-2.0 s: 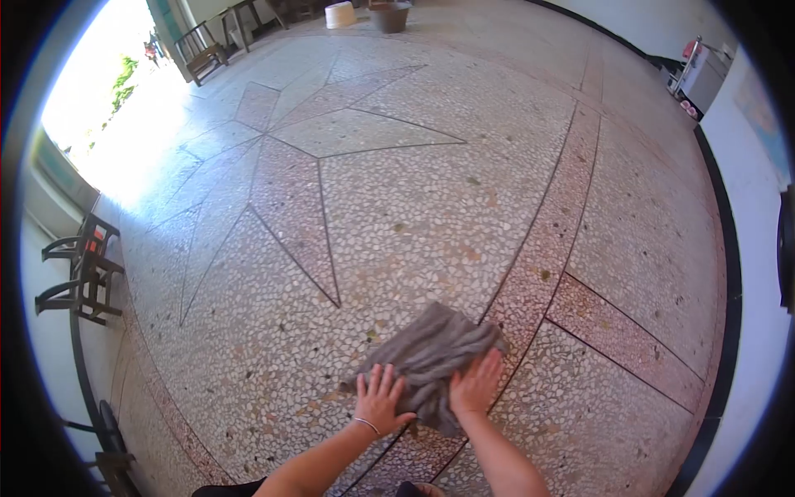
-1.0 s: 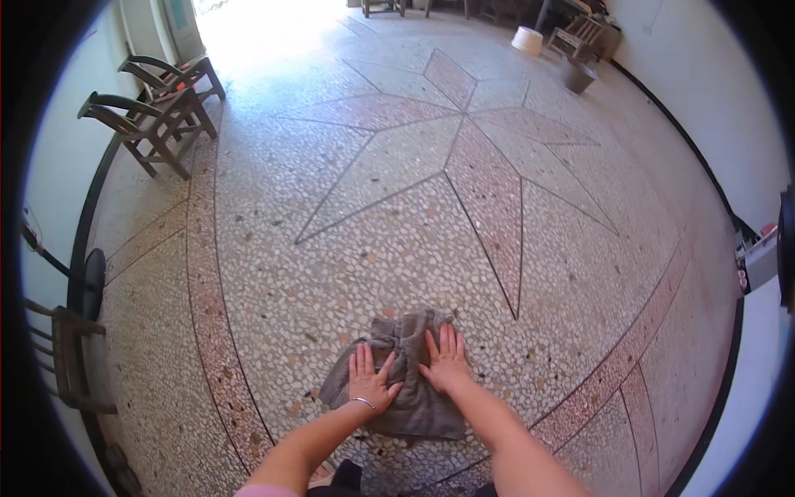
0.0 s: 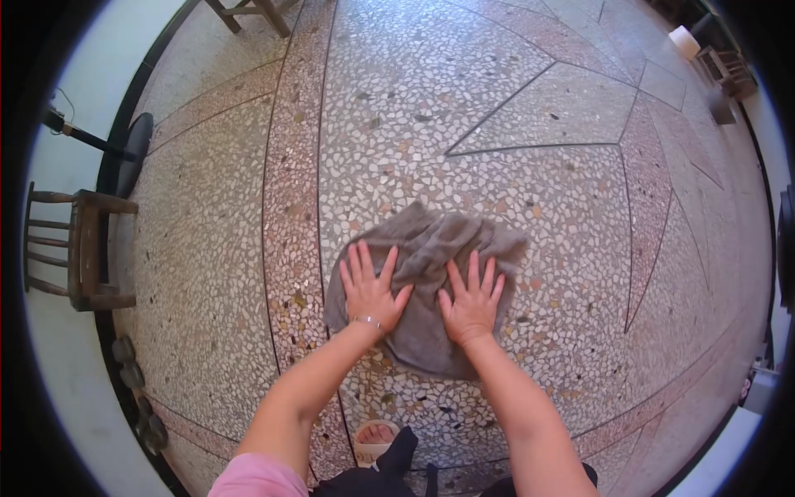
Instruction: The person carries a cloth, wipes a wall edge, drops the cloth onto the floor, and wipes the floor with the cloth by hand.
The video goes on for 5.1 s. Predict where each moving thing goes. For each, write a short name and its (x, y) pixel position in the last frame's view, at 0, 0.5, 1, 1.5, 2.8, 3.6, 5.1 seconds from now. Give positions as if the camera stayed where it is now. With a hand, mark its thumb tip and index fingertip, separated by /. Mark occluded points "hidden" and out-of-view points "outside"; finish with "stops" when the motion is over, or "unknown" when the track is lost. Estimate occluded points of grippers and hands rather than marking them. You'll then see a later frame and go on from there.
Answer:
gray-brown cloth: (424, 286) (416, 189) (418, 183) (420, 216) (529, 239) (564, 324) (425, 342)
left hand: (409, 286)/(393, 247) (408, 170)/(399, 133) (410, 169)/(402, 131) (412, 235)/(395, 194) (505, 250)/(503, 210) (561, 343)/(563, 310) (408, 369)/(371, 366)
right hand: (440, 292)/(450, 261) (433, 195)/(448, 166) (432, 198)/(448, 167) (431, 230)/(435, 193) (535, 241)/(550, 214) (574, 354)/(589, 331) (430, 359)/(414, 331)

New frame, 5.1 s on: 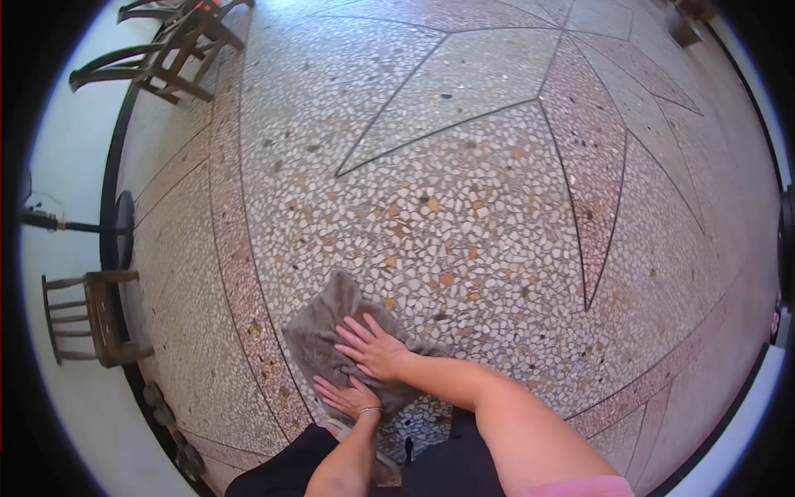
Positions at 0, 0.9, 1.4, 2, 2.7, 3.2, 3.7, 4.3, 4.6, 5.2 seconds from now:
gray-brown cloth: (358, 348) (396, 184) (341, 214) (268, 362) (245, 307) (319, 343) (311, 354) (317, 341) (301, 292) (513, 299)
left hand: (352, 373)/(318, 373) (398, 181)/(390, 155) (331, 235)/(315, 209) (277, 380)/(254, 382) (256, 315)/(233, 304) (330, 363)/(308, 335) (289, 356)/(283, 339) (328, 370)/(312, 346) (326, 360)/(310, 333) (362, 380)/(368, 351)
right hand: (358, 364)/(338, 340) (415, 179)/(425, 148) (346, 216)/(348, 185) (265, 372)/(249, 359) (254, 313)/(241, 292) (343, 364)/(333, 339) (309, 383)/(299, 352) (327, 380)/(304, 355) (298, 321)/(280, 299) (502, 331)/(514, 299)

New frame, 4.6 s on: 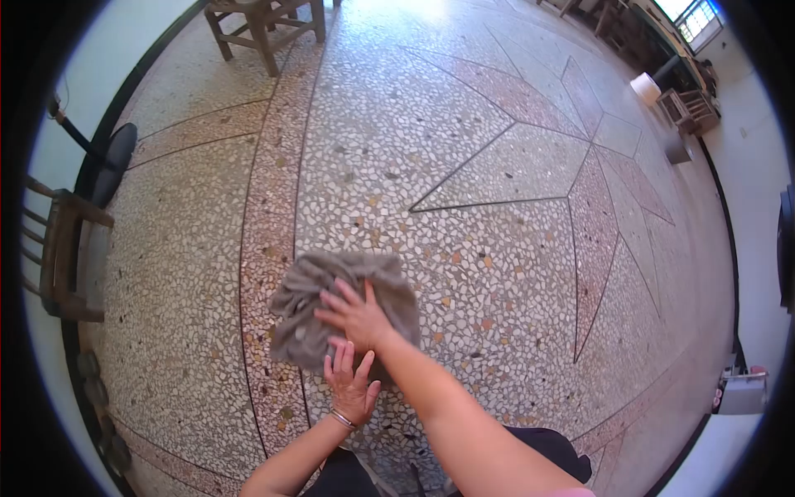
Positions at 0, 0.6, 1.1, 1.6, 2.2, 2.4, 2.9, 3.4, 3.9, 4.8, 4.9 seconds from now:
gray-brown cloth: (345, 311) (529, 347) (574, 400) (573, 323) (540, 315) (591, 349) (566, 458) (589, 349) (437, 331) (241, 245) (230, 215)
left hand: (378, 383)/(368, 354) (413, 404)/(428, 377) (411, 424)/(426, 395) (416, 414)/(432, 384) (427, 421)/(447, 395) (416, 428)/(433, 401) (419, 416)/(437, 389) (393, 403)/(403, 369) (361, 378)/(356, 344) (159, 325)/(146, 325) (159, 327)/(148, 329)
right hand: (334, 339)/(319, 312) (516, 372)/(531, 346) (565, 397)/(584, 386) (549, 314)/(565, 305) (530, 316)/(539, 295) (585, 348)/(599, 339) (580, 449)/(583, 459) (569, 334)/(589, 327) (409, 378)/(401, 345) (225, 276)/(221, 249) (217, 236)/(215, 210)

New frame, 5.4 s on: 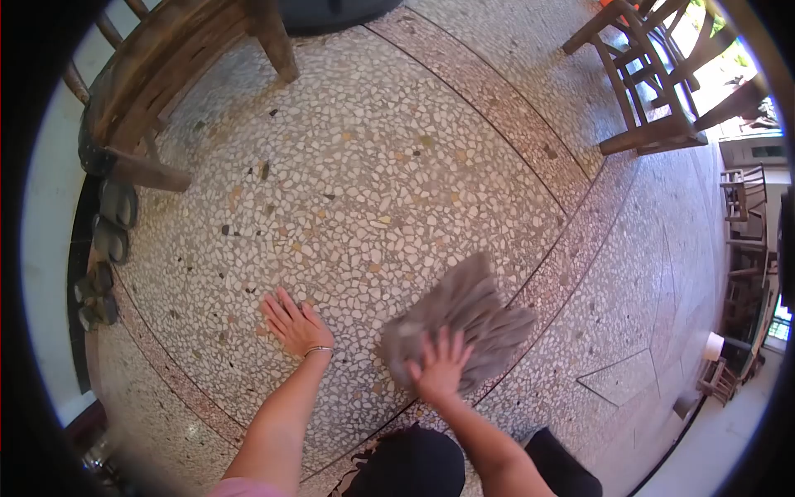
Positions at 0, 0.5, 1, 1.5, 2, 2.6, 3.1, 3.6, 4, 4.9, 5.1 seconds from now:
gray-brown cloth: (456, 331) (459, 230) (528, 242) (516, 273) (534, 241) (498, 257) (471, 198) (337, 287) (325, 384) (255, 306) (317, 309)
right hand: (413, 356)/(428, 327) (431, 234)/(432, 201) (511, 246)/(531, 226) (504, 269)/(524, 245) (514, 246)/(532, 230) (482, 261)/(491, 228) (439, 191)/(456, 167) (314, 340)/(300, 311) (350, 426)/(328, 410) (530, 359)/(526, 349) (510, 354)/(504, 347)

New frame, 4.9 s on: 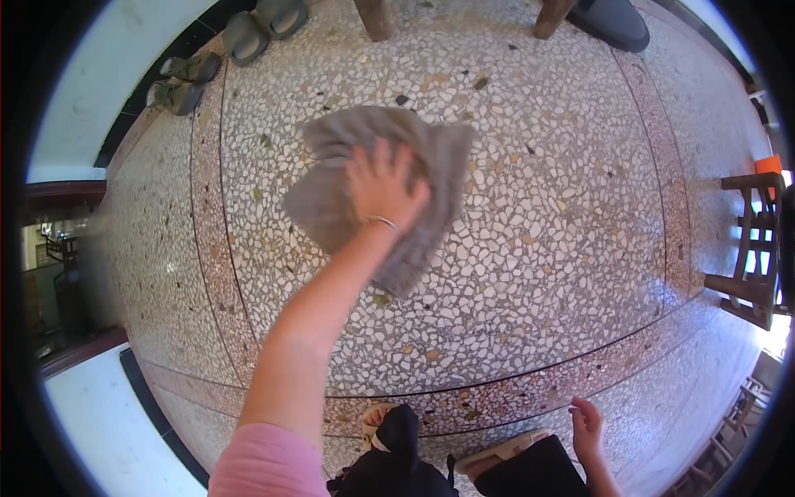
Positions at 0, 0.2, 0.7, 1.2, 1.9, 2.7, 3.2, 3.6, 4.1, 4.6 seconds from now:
gray-brown cloth: (379, 189) (447, 238) (426, 311) (480, 204) (464, 309) (514, 304) (503, 358) (626, 297) (588, 417) (644, 375)
left hand: (419, 183)/(401, 147) (493, 273)/(492, 226) (452, 332)/(454, 293) (518, 214)/(505, 172) (465, 314)/(471, 278) (536, 348)/(549, 314) (450, 434)/(471, 427) (516, 414)/(531, 404) (548, 411)/(551, 391) (577, 388)/(579, 372)
right hand: (574, 412)/(575, 402) (567, 397)/(566, 388) (549, 399)/(546, 391) (565, 418)/(564, 408) (555, 405)/(553, 394) (552, 402)/(557, 385) (491, 408)/(480, 381) (612, 318)/(635, 291) (561, 445)/(580, 428) (640, 368)/(659, 363)

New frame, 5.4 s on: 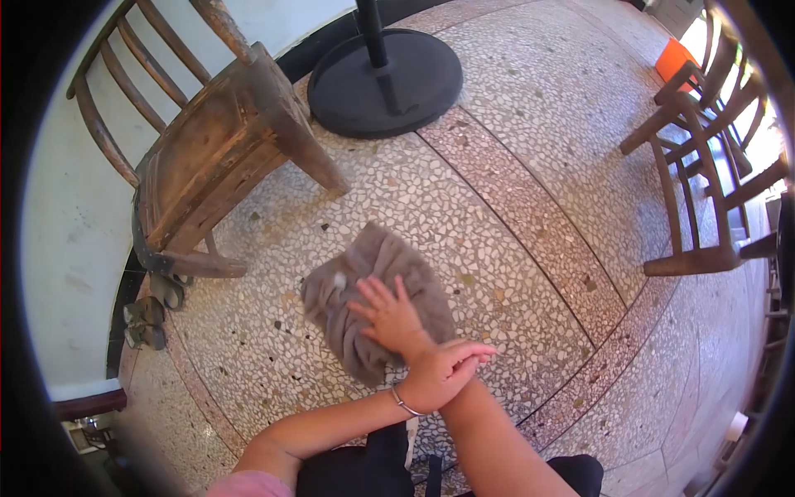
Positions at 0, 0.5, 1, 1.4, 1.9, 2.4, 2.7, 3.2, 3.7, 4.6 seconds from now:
gray-brown cloth: (375, 301) (531, 326) (394, 304) (420, 214) (438, 180) (441, 181) (445, 218) (529, 193) (559, 233) (565, 190)
left hand: (475, 362)/(491, 350) (392, 372)/(405, 360) (379, 328)/(371, 299) (421, 215)/(410, 185) (451, 167)/(449, 137) (443, 179)/(437, 148) (440, 243)/(435, 209) (534, 201)/(527, 172) (566, 251)/(563, 226) (569, 202)/(573, 178)
right hand: (365, 331)/(355, 301) (504, 341)/(528, 319) (380, 335)/(376, 307) (431, 242)/(438, 211) (452, 211)/(470, 187) (449, 208)/(465, 185) (454, 262)/(459, 227) (543, 221)/(548, 190) (571, 277)/(582, 246) (575, 214)/(586, 191)

